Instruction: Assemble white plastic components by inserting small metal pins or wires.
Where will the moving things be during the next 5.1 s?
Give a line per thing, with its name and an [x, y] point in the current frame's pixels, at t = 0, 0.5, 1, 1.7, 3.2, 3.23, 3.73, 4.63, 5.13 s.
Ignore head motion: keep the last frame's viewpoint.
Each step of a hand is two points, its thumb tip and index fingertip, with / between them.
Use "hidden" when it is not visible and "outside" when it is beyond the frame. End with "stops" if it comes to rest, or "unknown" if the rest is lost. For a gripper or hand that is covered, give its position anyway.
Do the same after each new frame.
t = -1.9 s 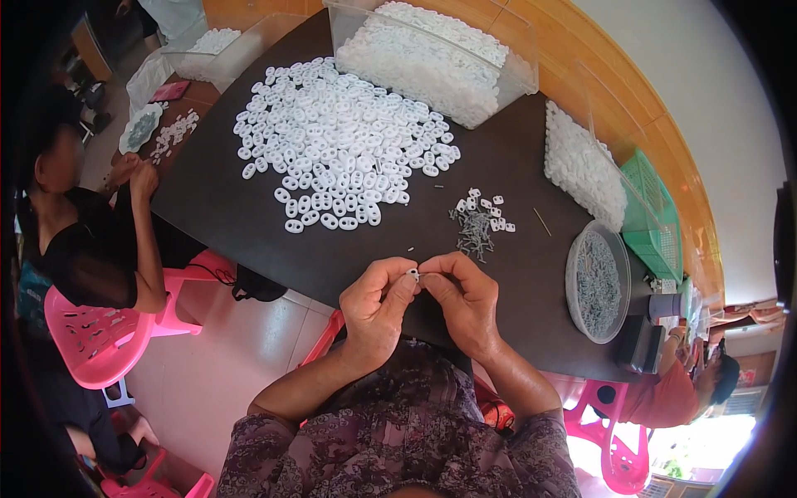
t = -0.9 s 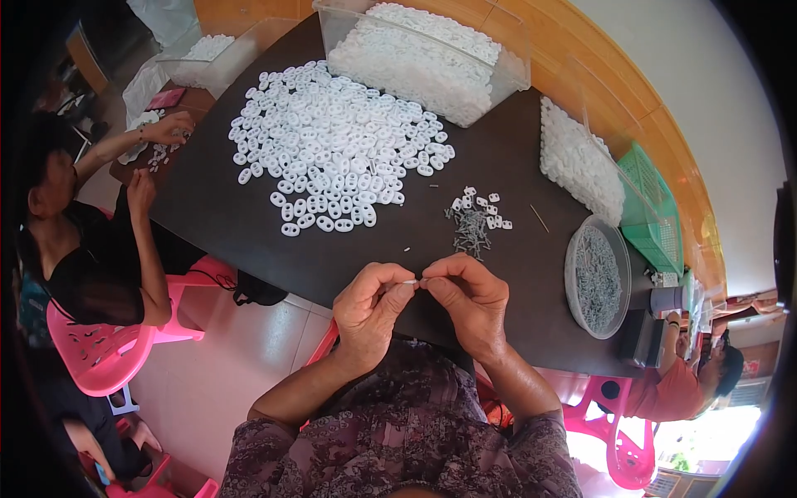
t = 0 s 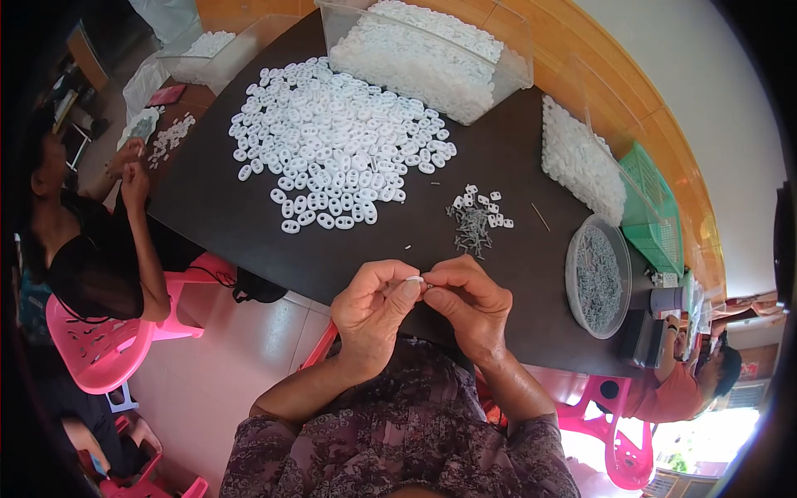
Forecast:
right hand: [428, 292]/[430, 278] [437, 291]/[437, 277] [447, 280]/[445, 267] [437, 284]/[438, 270] [421, 289]/[424, 283] [421, 288]/[424, 282] [426, 284]/[424, 275] [426, 284]/[425, 274] [423, 282]/[421, 280]

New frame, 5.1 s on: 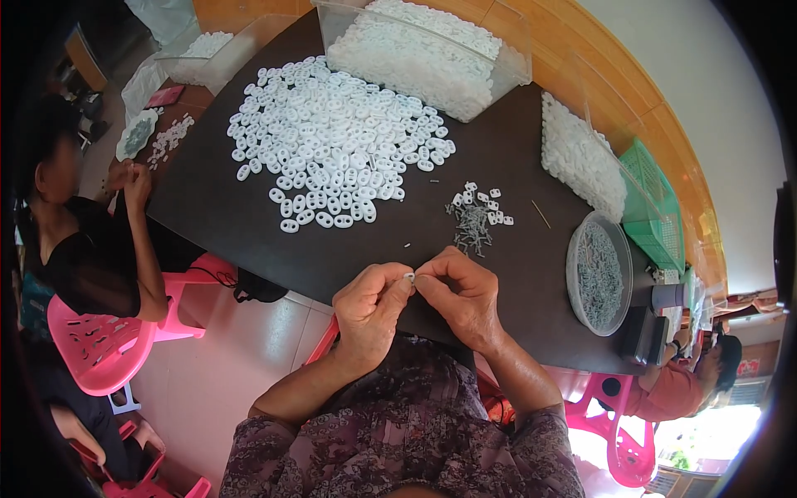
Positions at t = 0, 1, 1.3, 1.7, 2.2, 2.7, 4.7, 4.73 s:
small white plastic insert: [408, 275] [408, 273] [406, 273] [405, 274] [380, 278] [390, 260] [413, 271] [413, 272]
small bent metal wire: [416, 275] [414, 275] [413, 274] [412, 274] [391, 275] [401, 257] [418, 269] [418, 269]
white oval two-hole shell: hidden hidden hidden hidden hidden [410, 226] [427, 266] [427, 266]
left hand: [408, 279]/[409, 275] [407, 277]/[407, 271] [406, 277]/[405, 271] [402, 277]/[404, 269] [377, 284]/[379, 267] [386, 264]/[389, 251] [410, 278]/[413, 263] [411, 278]/[413, 263]
right hand: [422, 280]/[421, 279] [424, 277]/[421, 273] [419, 276]/[417, 276] [426, 272]/[421, 267] [371, 214]/[379, 202] [418, 226]/[418, 234] [438, 266]/[428, 269] [437, 267]/[428, 269]

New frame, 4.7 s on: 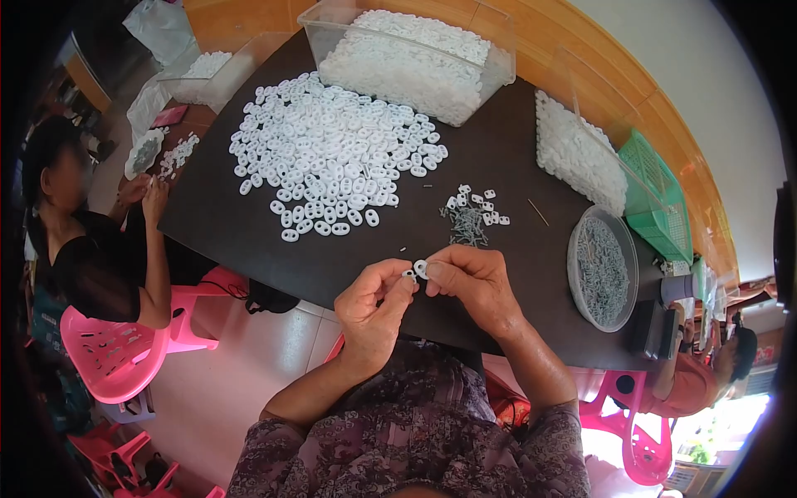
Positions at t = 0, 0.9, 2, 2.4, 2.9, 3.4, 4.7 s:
small white plastic insert: [408, 274] [420, 278] [417, 292] [415, 295] stops
white oval two-hole shell: [422, 268] [421, 269] [418, 285] [415, 286] [414, 289] stops
left hand: [407, 280]/[409, 265] [412, 277]/[416, 254] [408, 292]/[410, 271] [402, 294]/[406, 270] stops
right hand: [432, 268]/[424, 271] [421, 293]/[424, 262] [412, 300]/[423, 270] [408, 306]/[420, 270] [407, 303]/[420, 273] stops

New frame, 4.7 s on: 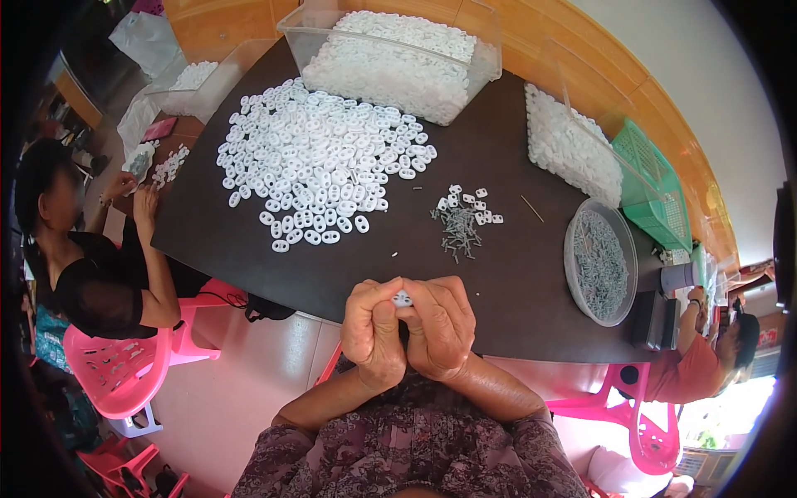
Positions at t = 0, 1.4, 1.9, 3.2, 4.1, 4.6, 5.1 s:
left hand: [391, 305]/[397, 287] [363, 250]/[366, 231] [392, 241]/[402, 224] [502, 230]/[507, 227] [455, 279]/[446, 251] [441, 281]/[445, 270] [429, 289]/[434, 274]
right hand: [400, 304]/[407, 285] [442, 178]/[441, 170] [433, 189]/[434, 181] [546, 222]/[548, 211] [466, 275]/[468, 262] [459, 283]/[459, 274] [448, 292]/[453, 272]

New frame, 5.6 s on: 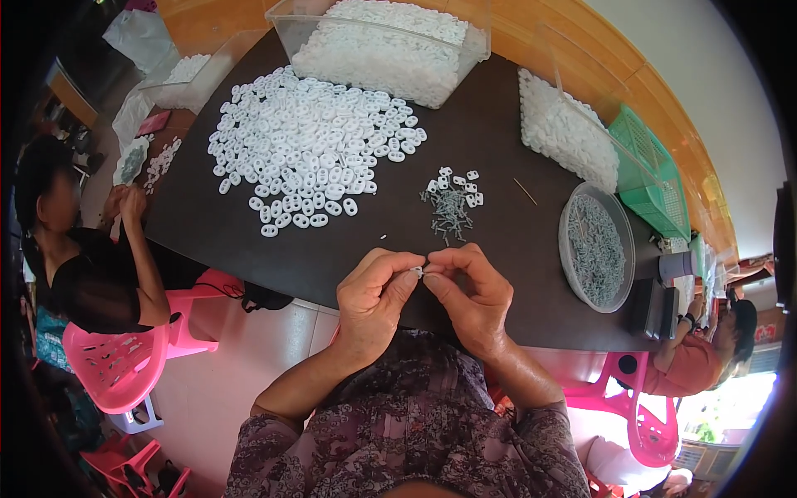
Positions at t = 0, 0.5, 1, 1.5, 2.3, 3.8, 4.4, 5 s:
small white plastic insert: [417, 270] [416, 272] [411, 268] [413, 269] [355, 263] [383, 255] [381, 256] [390, 263]
small bent metal wire: [425, 268] [421, 270] [418, 270] [417, 271] [363, 261] [390, 252] [388, 256] hidden
white oval two-hole shell: [350, 207] [350, 207] [350, 207] [350, 207] [353, 205] [398, 242] [392, 247] [389, 252]
left hand: [415, 273]/[419, 261] [414, 273]/[416, 262] [409, 272]/[410, 260] [411, 273]/[411, 259] [351, 266]/[352, 250] [378, 256]/[380, 245] [380, 259]/[380, 247] [380, 258]/[380, 235]
right hand: [430, 278]/[435, 257] [426, 277]/[431, 260] [424, 276]/[426, 257] [423, 275]/[425, 268] [367, 213]/[374, 210] [406, 248]/[396, 232] [405, 252]/[396, 234] [407, 257]/[401, 242]

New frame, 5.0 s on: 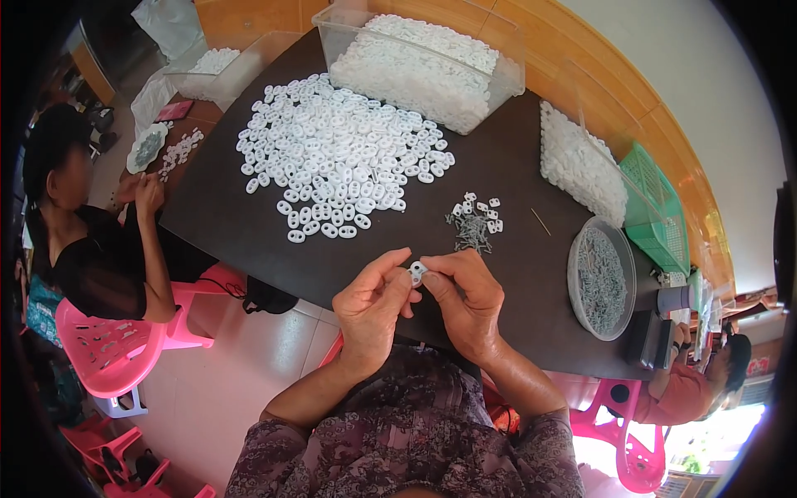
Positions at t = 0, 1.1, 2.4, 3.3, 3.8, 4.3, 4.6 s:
small white plastic insert: [415, 280] [419, 280] [418, 288] [418, 294] [422, 306] [422, 303] [432, 293]
white oval two-hole shell: [417, 270] [421, 273] [420, 282] [420, 290] [424, 303] [428, 301] [439, 292]
left hand: [406, 275]/[407, 252] [404, 276]/[410, 254] [411, 286]/[415, 263] [409, 293]/[412, 270] [410, 312]/[417, 288] [414, 302]/[418, 290] [420, 296]/[424, 275]
right hand: [431, 276]/[428, 261] [422, 286]/[431, 261] [414, 297]/[427, 266] [407, 304]/[428, 277] [409, 309]/[428, 288] [419, 304]/[434, 292] [432, 294]/[445, 281]

